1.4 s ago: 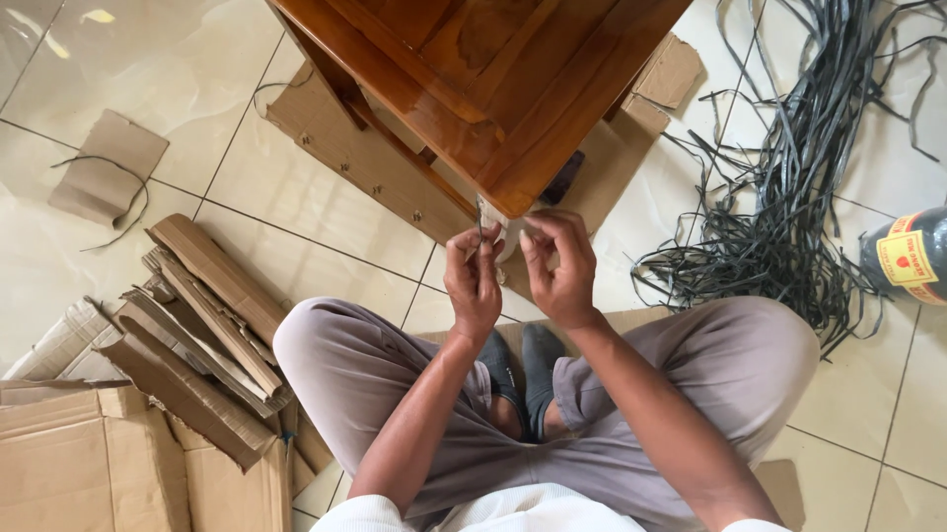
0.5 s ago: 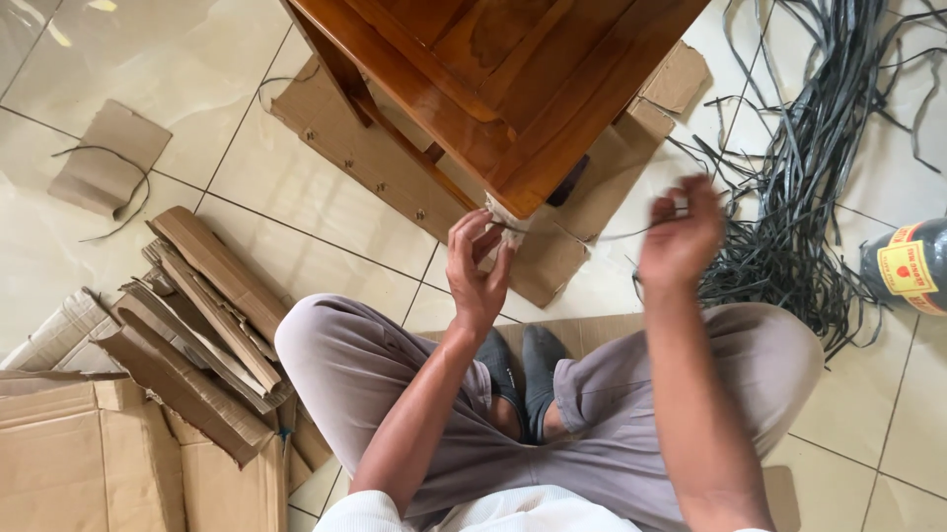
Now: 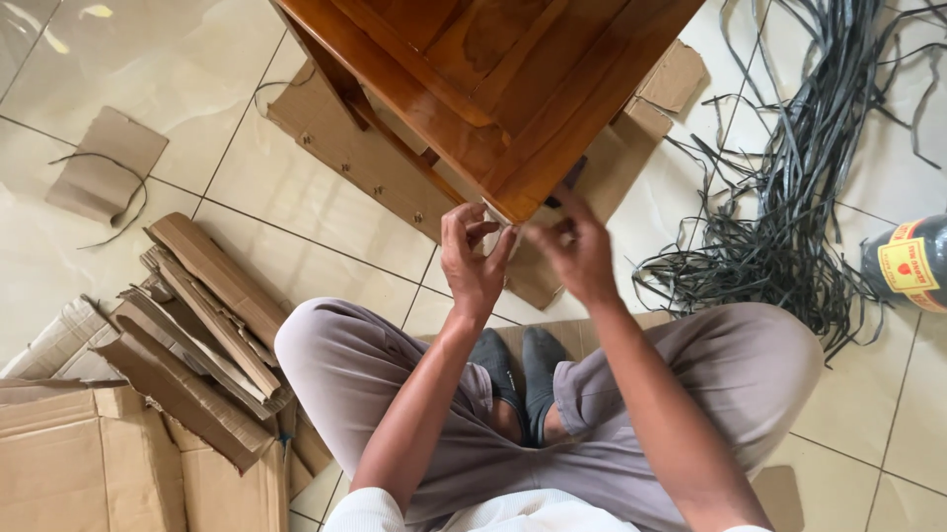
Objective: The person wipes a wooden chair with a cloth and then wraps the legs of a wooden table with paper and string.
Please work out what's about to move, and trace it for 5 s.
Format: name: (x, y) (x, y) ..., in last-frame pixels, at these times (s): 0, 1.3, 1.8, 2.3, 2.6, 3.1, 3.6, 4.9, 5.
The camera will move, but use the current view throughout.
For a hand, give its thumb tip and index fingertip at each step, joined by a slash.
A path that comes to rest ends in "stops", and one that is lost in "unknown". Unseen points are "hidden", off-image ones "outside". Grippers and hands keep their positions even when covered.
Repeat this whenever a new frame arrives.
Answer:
black plastic string: (506, 223) (487, 216) (467, 207) (485, 218) (488, 215) (494, 218) (494, 213) (499, 205) (498, 207)
left hand: (511, 230)/(482, 208) (479, 174)/(486, 184) (473, 209)/(475, 206) (494, 219)/(494, 216) (498, 221)/(499, 218) (500, 225)/(495, 222) (495, 226)/(490, 224) (490, 239)/(490, 213) (485, 236)/(488, 208)
right hand: (535, 224)/(552, 185) (495, 223)/(499, 195) (498, 212)/(502, 192) (531, 202)/(535, 179) (542, 188)/(545, 182) (547, 216)/(546, 220) (591, 221)/(586, 224) (440, 213)/(443, 205) (445, 220)/(445, 209)

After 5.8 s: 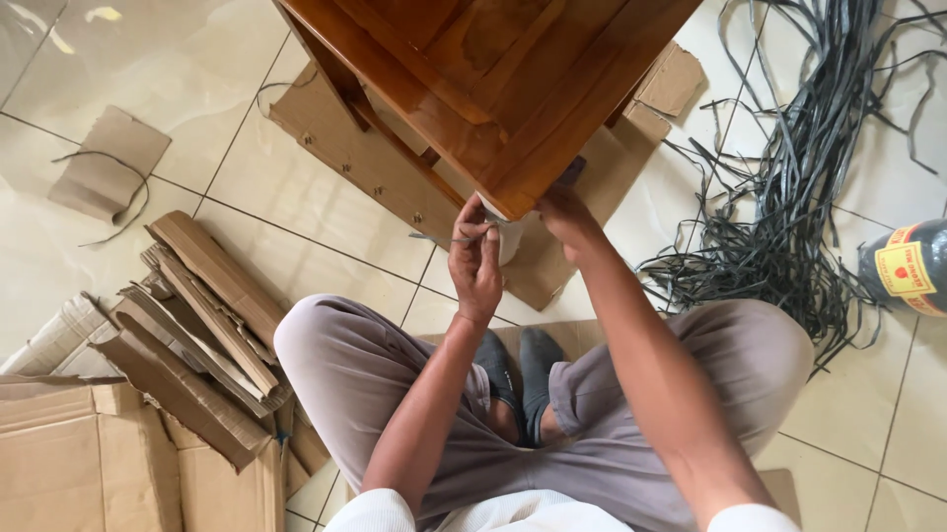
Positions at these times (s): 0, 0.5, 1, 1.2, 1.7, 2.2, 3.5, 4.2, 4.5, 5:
black plastic string: (488, 222) (490, 219) (485, 209) (483, 203) (500, 213) (507, 219) (509, 221) (521, 245) (517, 228) (509, 233)
left hand: (492, 231)/(491, 231) (485, 225)/(484, 223) (449, 198)/(453, 194) (447, 191)/(451, 188) (456, 221)/(458, 219) (501, 237)/(502, 235) (515, 248)/(514, 242) (525, 254)/(526, 243) (519, 252)/(518, 248) (515, 257)/(512, 253)
right hand: (537, 180)/(528, 180) (528, 169)/(521, 160) (545, 184)/(546, 177) (554, 177)/(555, 164) (576, 201)/(588, 206) (543, 235)/(551, 234) (517, 226)/(521, 224) (539, 233)/(538, 235) (535, 234)/(537, 236) (527, 247)/(520, 235)

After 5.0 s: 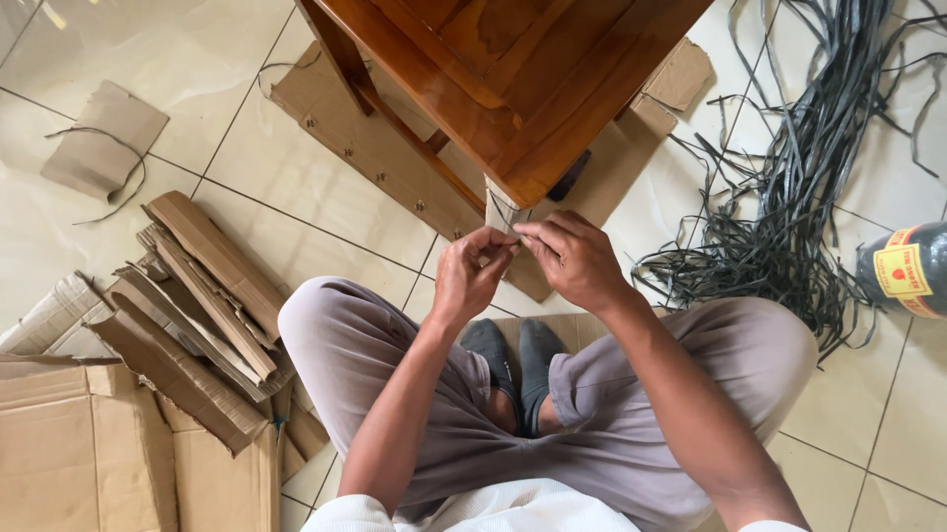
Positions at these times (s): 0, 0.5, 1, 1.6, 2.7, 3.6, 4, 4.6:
left hand: (515, 249)/(511, 245) (499, 239)/(493, 232) (483, 220)/(497, 222) (474, 221)/(489, 225) (487, 229)/(487, 225) (486, 225)/(482, 225) (498, 237)/(493, 233) (496, 231)/(489, 219)
right hand: (528, 240)/(521, 227) (515, 240)/(510, 225) (515, 234)/(517, 228) (509, 228)/(516, 223) (533, 218)/(537, 212) (537, 216)/(538, 211) (532, 224)/(521, 215) (513, 227)/(513, 215)

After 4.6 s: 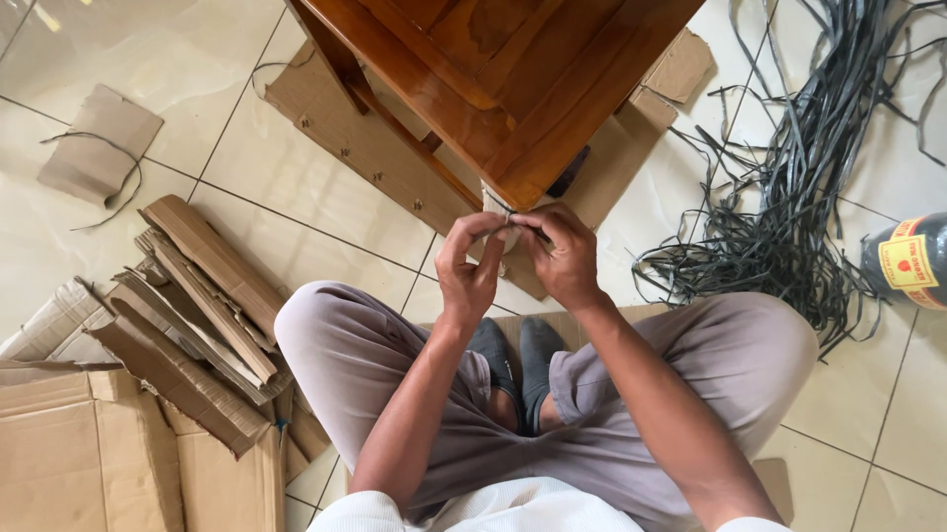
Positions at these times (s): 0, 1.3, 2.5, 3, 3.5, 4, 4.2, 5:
right hand: (517, 229)/(517, 217) (523, 227)/(527, 219) (523, 227)/(521, 215) (520, 225)/(520, 217) (519, 226)/(520, 218) (523, 225)/(526, 220) (528, 225)/(531, 218) (553, 220)/(557, 220)

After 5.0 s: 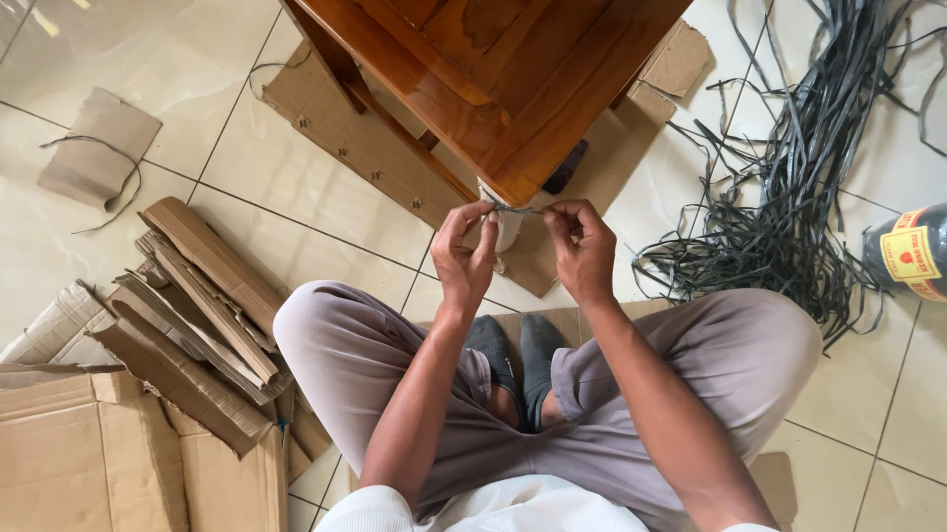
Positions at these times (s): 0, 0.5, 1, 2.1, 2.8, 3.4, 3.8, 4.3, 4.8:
black plastic string: (511, 208) (502, 230) stops
black plastic string: hidden hidden hidden hidden hidden (560, 272) (543, 307) (539, 290) (529, 229)
left hand: (493, 216)/(489, 208) (516, 225)/(503, 232) (532, 273)/(517, 280) (567, 337)/(556, 331) (564, 332)/(554, 328) (555, 294)/(551, 289) (536, 284)/(532, 300) (534, 281)/(535, 289) (457, 240)/(462, 238)
right hand: (547, 214)/(550, 214) (535, 245)/(529, 236) (558, 267)/(560, 262) (630, 302)/(633, 299) (681, 276)/(691, 264) (564, 304)/(565, 294) (560, 335)/(562, 329) (550, 305)/(546, 290) (573, 244)/(574, 250)

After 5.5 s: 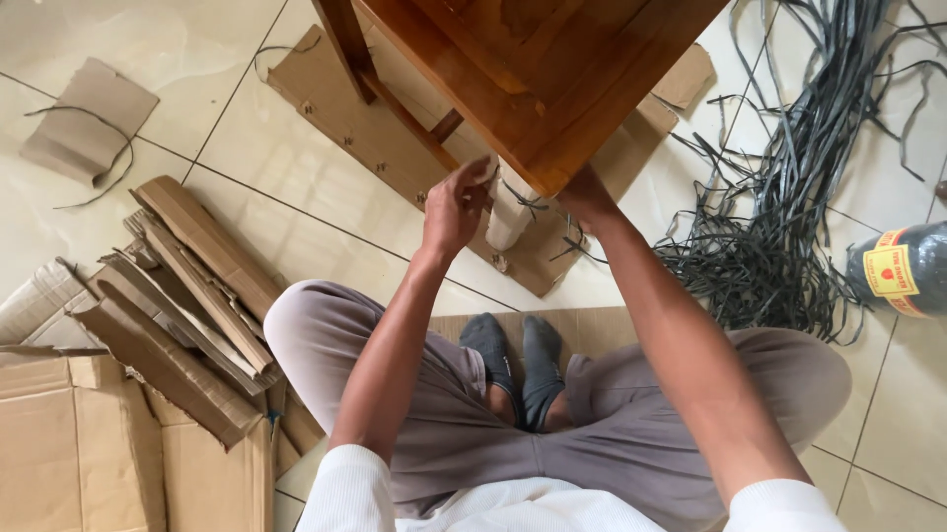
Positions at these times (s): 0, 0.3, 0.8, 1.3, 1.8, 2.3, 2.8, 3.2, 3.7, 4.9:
black plastic string: (574, 241) (576, 233) (498, 181) (506, 223) (517, 247) (514, 250) stops
left hand: (480, 190)/(487, 154) (488, 185)/(487, 139) (487, 183)/(490, 171) (494, 229)/(495, 233) (504, 243)/(503, 247) (507, 247)/(506, 255) (507, 249)/(508, 255) (513, 253)/(514, 254) (501, 245)/(513, 241) (512, 249)/(515, 256)
right hand: (536, 170)/(546, 140) (535, 166)/(542, 141) (530, 172)/(530, 150) (557, 223)/(554, 225) (531, 259)/(528, 265) (512, 280)/(511, 281) (509, 288)/(510, 283) (524, 263)/(527, 253) (530, 274)/(528, 268) (518, 277)/(520, 269)

